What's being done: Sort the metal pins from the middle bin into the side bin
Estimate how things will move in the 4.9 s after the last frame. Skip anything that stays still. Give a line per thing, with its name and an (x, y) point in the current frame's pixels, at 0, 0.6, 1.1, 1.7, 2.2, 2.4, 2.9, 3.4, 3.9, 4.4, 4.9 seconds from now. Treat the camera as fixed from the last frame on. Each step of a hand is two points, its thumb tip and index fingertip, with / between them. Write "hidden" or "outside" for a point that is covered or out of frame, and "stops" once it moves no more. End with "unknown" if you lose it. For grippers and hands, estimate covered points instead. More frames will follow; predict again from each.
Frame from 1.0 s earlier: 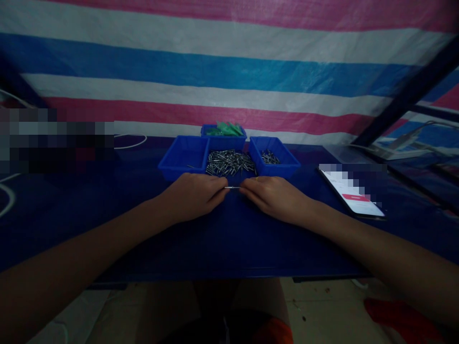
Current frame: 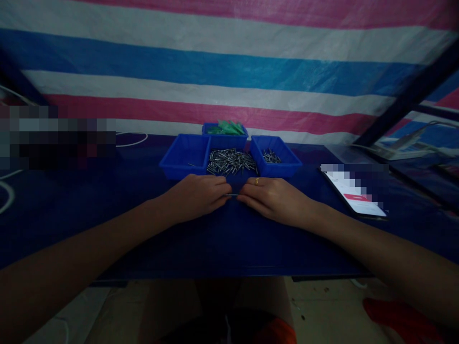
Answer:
small metal pin: (234, 195) (235, 189) (234, 188) (234, 188) (234, 185) (234, 185) hidden hidden hidden hidden hidden
left hand: (226, 198)/(223, 198) (226, 193)/(223, 193) (228, 192)/(223, 194) (227, 193)/(222, 194) (225, 189)/(221, 191) (224, 187)/(222, 185) (222, 192)/(217, 189) (223, 192)/(224, 185) (225, 192)/(227, 181) (226, 192)/(227, 182) (225, 194)/(226, 189)
right hand: (239, 199)/(245, 201) (241, 193)/(246, 197) (243, 192)/(242, 193) (243, 188)/(245, 193) (244, 195)/(241, 193) (243, 195)/(240, 195) (249, 173)/(249, 147) (244, 198)/(238, 193) stops

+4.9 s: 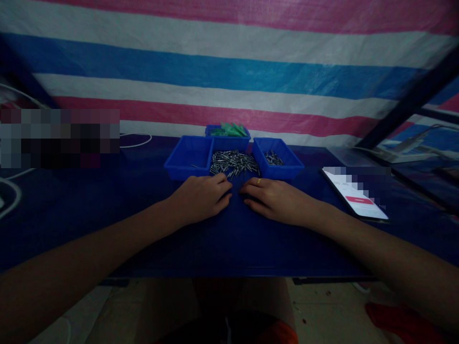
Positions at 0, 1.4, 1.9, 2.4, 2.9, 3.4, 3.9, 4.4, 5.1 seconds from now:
small metal pin: hidden hidden hidden hidden (233, 188) (240, 194) stops
left hand: (228, 195)/(229, 190) (228, 193)/(219, 195) (226, 193)/(221, 193) (223, 192)/(220, 194) (222, 192)/(224, 192) (230, 198)/(230, 198) (235, 200)/(228, 198) (239, 201)/(238, 199) (232, 200)/(227, 199)
right hand: (247, 202)/(240, 196) (247, 202)/(240, 196) (247, 202)/(239, 196) (247, 202)/(240, 195) (248, 199)/(240, 186) (245, 198)/(250, 201) stops

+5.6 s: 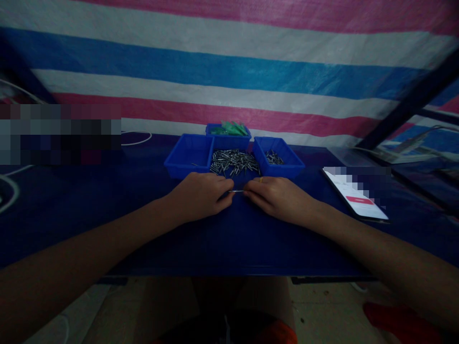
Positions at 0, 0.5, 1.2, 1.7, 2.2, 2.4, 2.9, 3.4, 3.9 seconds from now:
left hand: (231, 195)/(224, 195) (228, 194)/(225, 194) (227, 193)/(224, 193) (230, 192)/(225, 193) (231, 191)/(225, 193) (232, 191)/(225, 194) (231, 185)/(227, 185) (235, 188)/(232, 187) (239, 196)/(235, 191)

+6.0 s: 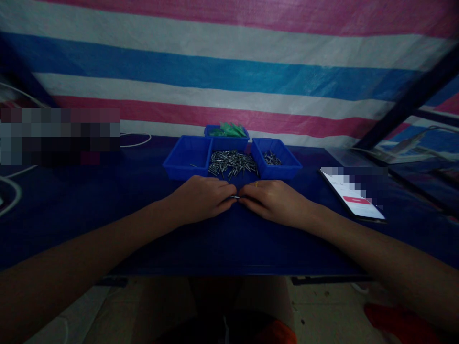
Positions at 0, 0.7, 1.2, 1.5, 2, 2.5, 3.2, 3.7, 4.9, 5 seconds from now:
small metal pin: (237, 198) (238, 195) (238, 195) (238, 193) (237, 192) (239, 192) (239, 189) stops
left hand: (233, 201)/(227, 198) (230, 198)/(224, 197) (230, 197)/(224, 196) (228, 197)/(223, 197) (227, 196)/(221, 196) (226, 195)/(223, 195) (229, 190)/(221, 192) stops
right hand: (242, 201)/(245, 203) (244, 197)/(245, 199) (244, 197)/(243, 199) (245, 196)/(242, 196) (244, 195)/(242, 196) (250, 195)/(248, 196) (246, 194)/(245, 193) stops

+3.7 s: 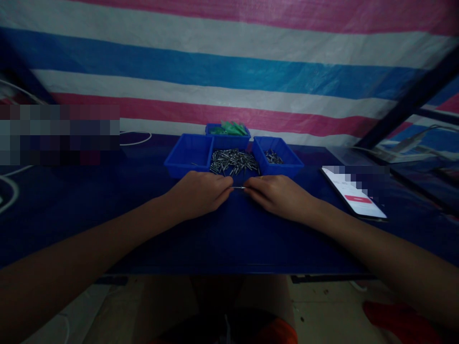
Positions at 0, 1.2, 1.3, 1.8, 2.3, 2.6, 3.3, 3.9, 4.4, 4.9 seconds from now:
left hand: (230, 190)/(223, 192) (229, 188)/(223, 190) (229, 188)/(223, 190) (229, 189)/(222, 192) (229, 189)/(222, 191) (228, 190)/(221, 191) (227, 187)/(223, 190) (224, 190)/(221, 191) (223, 187)/(220, 189) (228, 186)/(228, 178)
right hand: (246, 191)/(245, 193) (248, 191)/(246, 192) (247, 191)/(247, 192) (247, 191)/(245, 192) (248, 193)/(248, 193) (247, 191)/(247, 193) (248, 190)/(247, 192) (247, 196)/(241, 188) (244, 202)/(240, 200) (249, 181)/(243, 173)

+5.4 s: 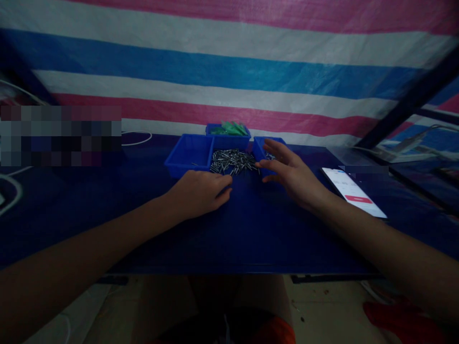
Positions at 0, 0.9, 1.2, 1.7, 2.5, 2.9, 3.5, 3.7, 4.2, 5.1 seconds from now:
small metal pin: hidden hidden hidden hidden hidden (243, 185) (243, 185) (241, 187) (237, 192) (237, 200)
left hand: (228, 190)/(224, 189) (228, 191)/(222, 191) (228, 191)/(222, 192) (227, 193)/(224, 190) (227, 194)/(225, 191) (227, 195)/(224, 192) (227, 196)/(225, 192) (227, 195)/(224, 192) (229, 199)/(229, 194) (234, 204)/(229, 201)
right hand: (260, 161)/(260, 139) (247, 193)/(243, 179) (246, 194)/(241, 180) (246, 196)/(241, 180) (246, 196)/(240, 185) (250, 192)/(243, 189) (245, 202)/(238, 201) (247, 198)/(238, 195) (246, 203)/(239, 203) (246, 200)/(245, 202)

